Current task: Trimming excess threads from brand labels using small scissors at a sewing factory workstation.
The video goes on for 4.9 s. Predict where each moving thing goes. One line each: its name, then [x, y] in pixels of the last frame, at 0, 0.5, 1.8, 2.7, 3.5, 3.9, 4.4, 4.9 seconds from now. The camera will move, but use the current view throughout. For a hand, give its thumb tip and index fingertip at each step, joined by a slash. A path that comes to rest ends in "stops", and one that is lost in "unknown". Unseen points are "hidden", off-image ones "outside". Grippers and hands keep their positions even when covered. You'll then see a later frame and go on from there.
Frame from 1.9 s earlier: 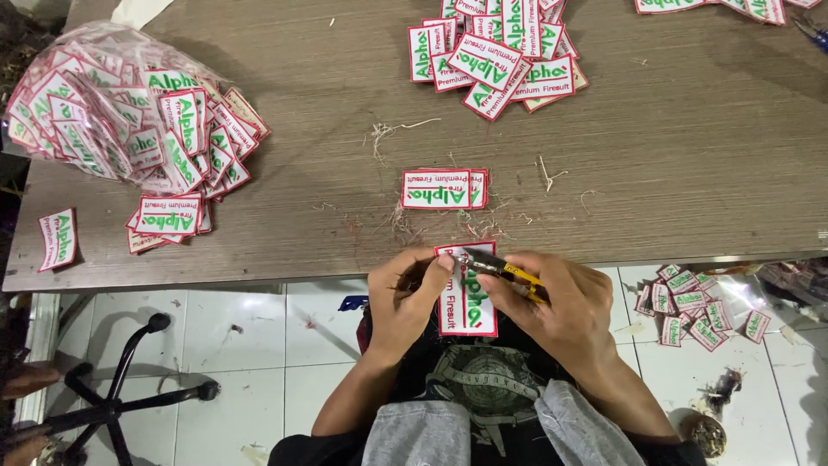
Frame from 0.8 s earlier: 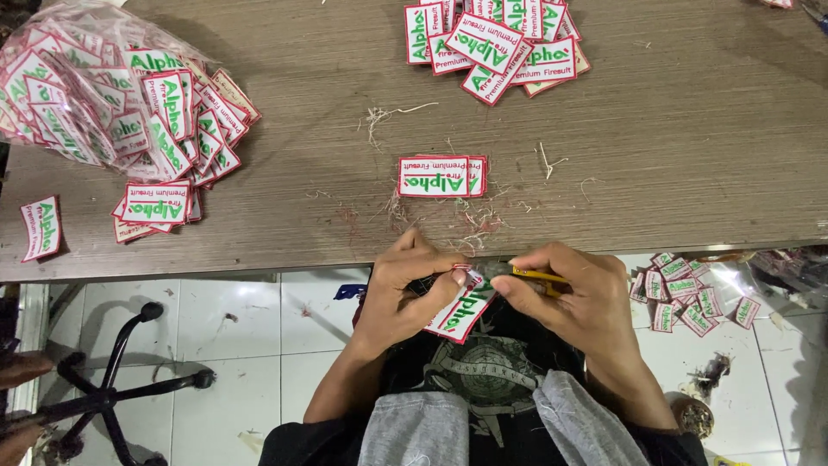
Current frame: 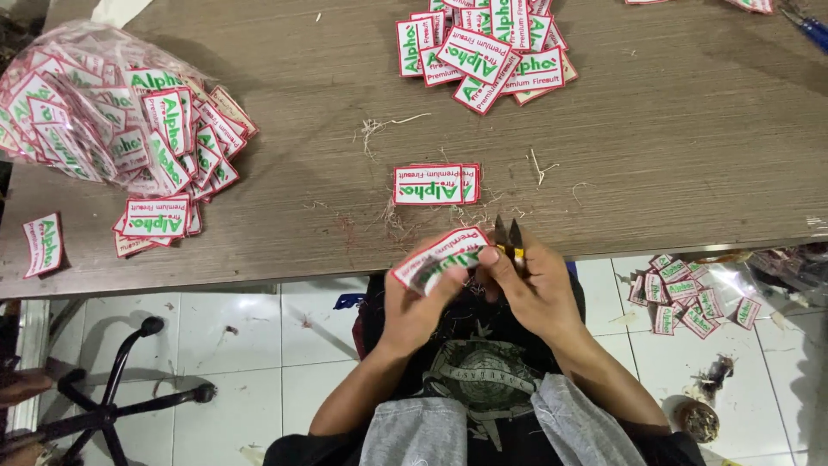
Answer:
yellow-handled thread snips: [514, 250] [511, 250] [518, 262] [500, 270] [585, 227] [534, 269] [535, 270] [542, 273]
red-bordered Alpha label: [442, 260] [436, 260] [437, 266] [440, 267] [453, 275] [445, 272] [447, 275] [471, 270]
left hand: [465, 270]/[464, 239] [444, 261]/[438, 231] [453, 263]/[447, 226] [456, 265]/[449, 228] [459, 282]/[450, 280] [454, 274]/[448, 269] [458, 272]/[451, 271] [472, 272]/[467, 265]
right hand: [487, 248]/[481, 259] [493, 249]/[516, 233] [497, 262]/[516, 248] [481, 269]/[498, 253] [550, 208]/[532, 215] [524, 266]/[524, 275] [523, 265]/[532, 279] [500, 269]/[512, 268]

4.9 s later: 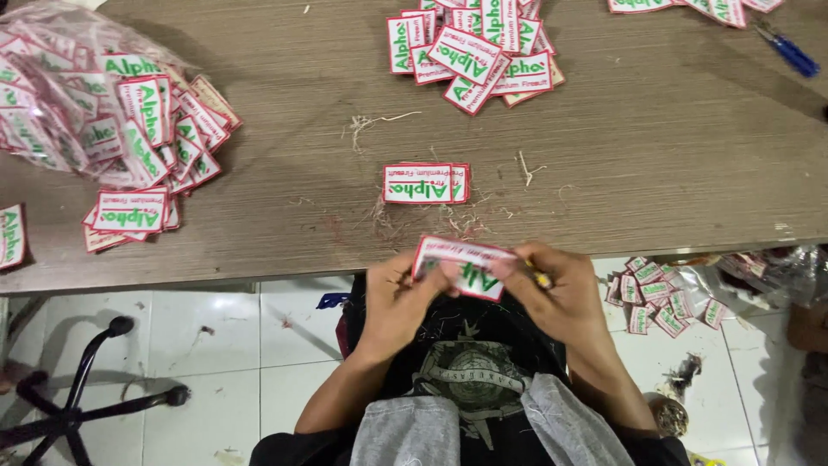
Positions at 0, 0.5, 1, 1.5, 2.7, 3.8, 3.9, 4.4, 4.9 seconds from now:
yellow-handled thread snips: [533, 272] [556, 256] [544, 260] [538, 254] [524, 265] [547, 183] [529, 168] [448, 147] [467, 110]
red-bordered Alpha label: [463, 268] [475, 252] [466, 252] [469, 247] [473, 282] [499, 195] [492, 172] [478, 65] [478, 65]
red-bordered Alpha label: [418, 184] [418, 184] [418, 184] [418, 184] [418, 184] [418, 184] [418, 184] [419, 175] [434, 139]
red-bordered Alpha label: hidden hidden hidden hidden hidden hidden hidden [435, 190] [451, 168]
left hand: [464, 270]/[460, 264] [436, 286]/[436, 240] [456, 268]/[426, 211] [438, 250]/[438, 242] [457, 256]/[446, 257] [413, 226]/[426, 219] [399, 210]/[397, 194] [414, 194]/[400, 149] [420, 117]/[424, 115]
right hand: [492, 267]/[503, 267] [512, 245]/[520, 272] [503, 248]/[505, 268] [499, 245]/[503, 270] [494, 261]/[501, 273] [522, 178]/[524, 200] [507, 160]/[511, 166] [427, 173]/[438, 138] [447, 118]/[452, 122]

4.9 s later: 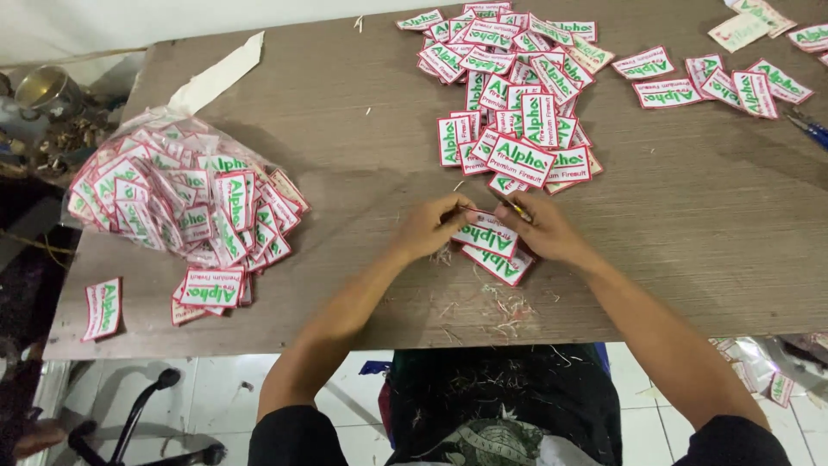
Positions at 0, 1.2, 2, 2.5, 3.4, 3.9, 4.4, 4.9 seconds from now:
yellow-handled thread snips: [515, 207] [521, 216] [528, 212] [533, 205] [542, 206] [540, 206] [557, 199] [552, 228]
red-bordered Alpha label: [485, 233] [474, 225] [478, 218] [484, 215] [492, 204] [484, 216] [472, 209] [483, 236]
left hand: [473, 216]/[476, 212] [472, 229]/[469, 207] [449, 192]/[452, 218] [455, 220]/[446, 207] [409, 199]/[425, 224] [481, 219]/[474, 232] [471, 214]/[467, 222] [499, 245]/[490, 246]
right hand: [497, 214]/[501, 216] [499, 222]/[496, 219] [510, 213]/[511, 207] [513, 208]/[519, 211] [522, 211]/[526, 214] [521, 217]/[524, 208] [526, 210]/[541, 204] [522, 231]/[526, 232]

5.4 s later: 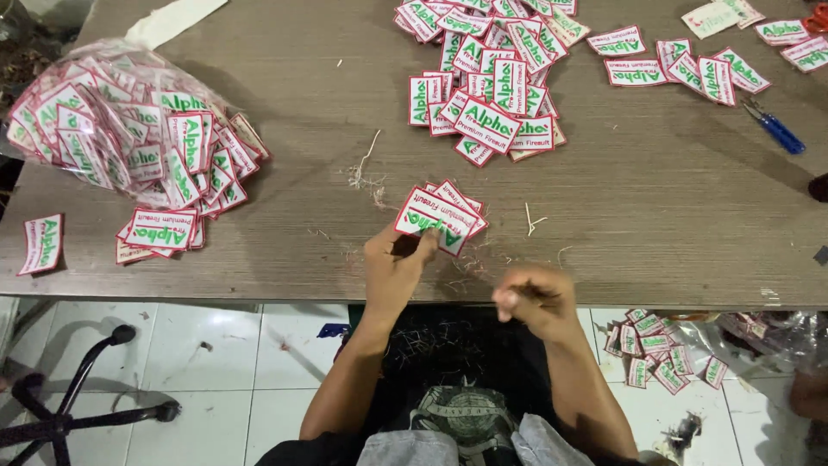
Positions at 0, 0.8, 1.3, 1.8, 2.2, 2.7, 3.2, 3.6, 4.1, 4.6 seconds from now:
yellow-handled thread snips: [511, 214] [524, 279] [515, 293] [486, 289] [501, 293] [501, 290] [493, 289] [520, 287] [540, 281] [525, 280]
red-bordered Alpha label: [435, 220] [448, 268] [429, 250] [438, 263] [425, 261] [424, 267] [424, 276] [448, 282] [465, 266] [454, 266]
left hand: [434, 233]/[432, 234] [475, 267]/[463, 277] [448, 258]/[448, 252] [454, 284]/[456, 292] [444, 265]/[440, 272] [445, 272]/[438, 275] [434, 275]/[440, 291] [471, 284]/[460, 308] [347, 240]/[371, 209] [477, 294]/[476, 289]
right hand: [492, 293]/[491, 294] [488, 268]/[490, 276] [508, 305]/[503, 291] [473, 296]/[491, 282] [482, 305]/[506, 291] [491, 302]/[503, 292] [484, 292]/[496, 288] [486, 281]/[492, 288] [502, 263]/[498, 286] [493, 266]/[494, 284]

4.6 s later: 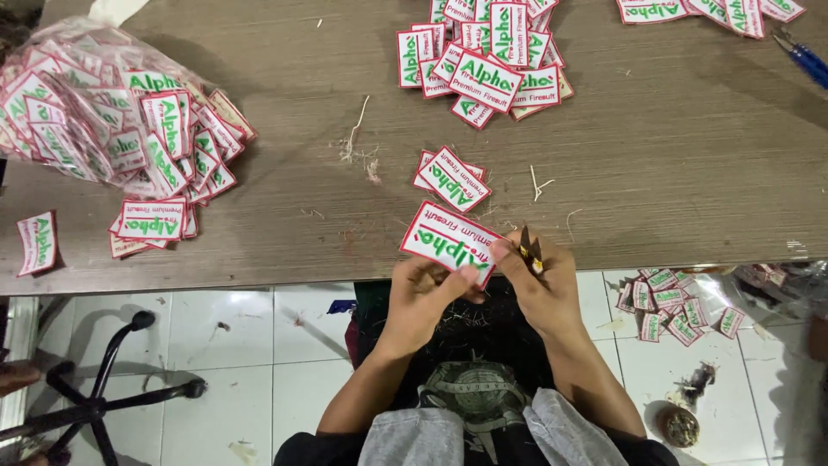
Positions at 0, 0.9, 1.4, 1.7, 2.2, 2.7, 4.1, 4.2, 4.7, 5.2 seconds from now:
yellow-handled thread snips: [530, 254] [555, 241] [508, 266] [507, 268] [511, 271] [511, 277] [498, 277] [498, 279] [493, 280] [489, 278]
red-bordered Alpha label: [453, 243] [405, 241] [428, 264] [435, 267] [433, 265] [439, 268] stops
left hand: [479, 272]/[478, 267] [432, 247]/[429, 246] [456, 286]/[445, 277] [464, 289]/[454, 285] [469, 275]/[457, 259] [475, 268]/[465, 252] [452, 262]/[453, 259] [457, 265]/[450, 276] [456, 270]/[452, 282] [461, 269]/[459, 276]
right hand: [496, 241]/[497, 259] [551, 233]/[519, 248] [490, 263]/[510, 244] [487, 265]/[508, 248] [493, 272]/[508, 254] [492, 276]/[506, 257] [489, 280]/[505, 266] [485, 282]/[502, 265] [481, 283]/[497, 269] [479, 278]/[493, 270]

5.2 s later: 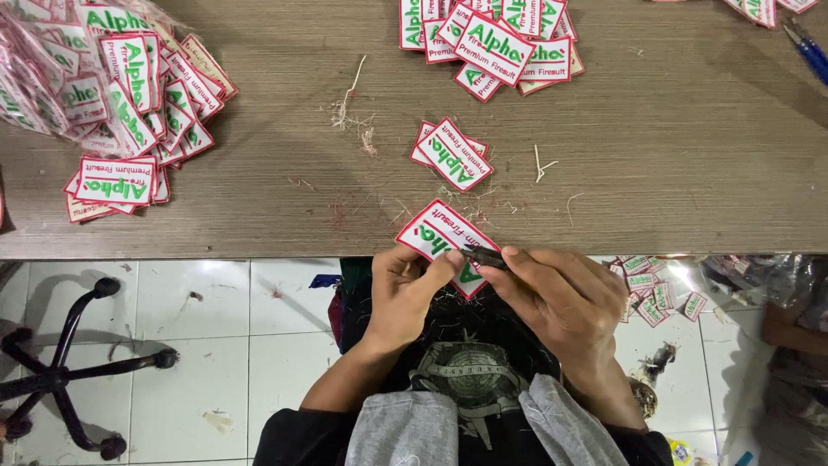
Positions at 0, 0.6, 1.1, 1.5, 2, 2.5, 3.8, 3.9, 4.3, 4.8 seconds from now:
yellow-handled thread snips: [499, 261] [563, 253] [526, 259] [539, 244] [544, 246] [581, 228] [597, 224] [599, 224] [589, 223] [507, 274]
red-bordered Alpha label: [449, 247] [460, 256] [475, 268] [471, 276] [470, 271] [481, 219] [491, 213] [494, 211] [489, 217] [460, 261]
left hand: [467, 250]/[464, 258] [470, 259]/[453, 277] [481, 274]/[470, 272] [473, 264]/[477, 265] [473, 256]/[471, 233] [419, 262]/[465, 244] [465, 264]/[466, 263] [449, 267]/[452, 259] [453, 250]/[466, 247] [450, 248]/[460, 243]
right hand: [488, 261]/[504, 254] [535, 259]/[546, 226] [496, 254]/[504, 252] [478, 275]/[492, 240] [512, 239]/[513, 246] [541, 218]/[532, 226] [554, 216]/[542, 222] [557, 215]/[547, 221] [547, 217]/[535, 227] [493, 275]/[517, 252]

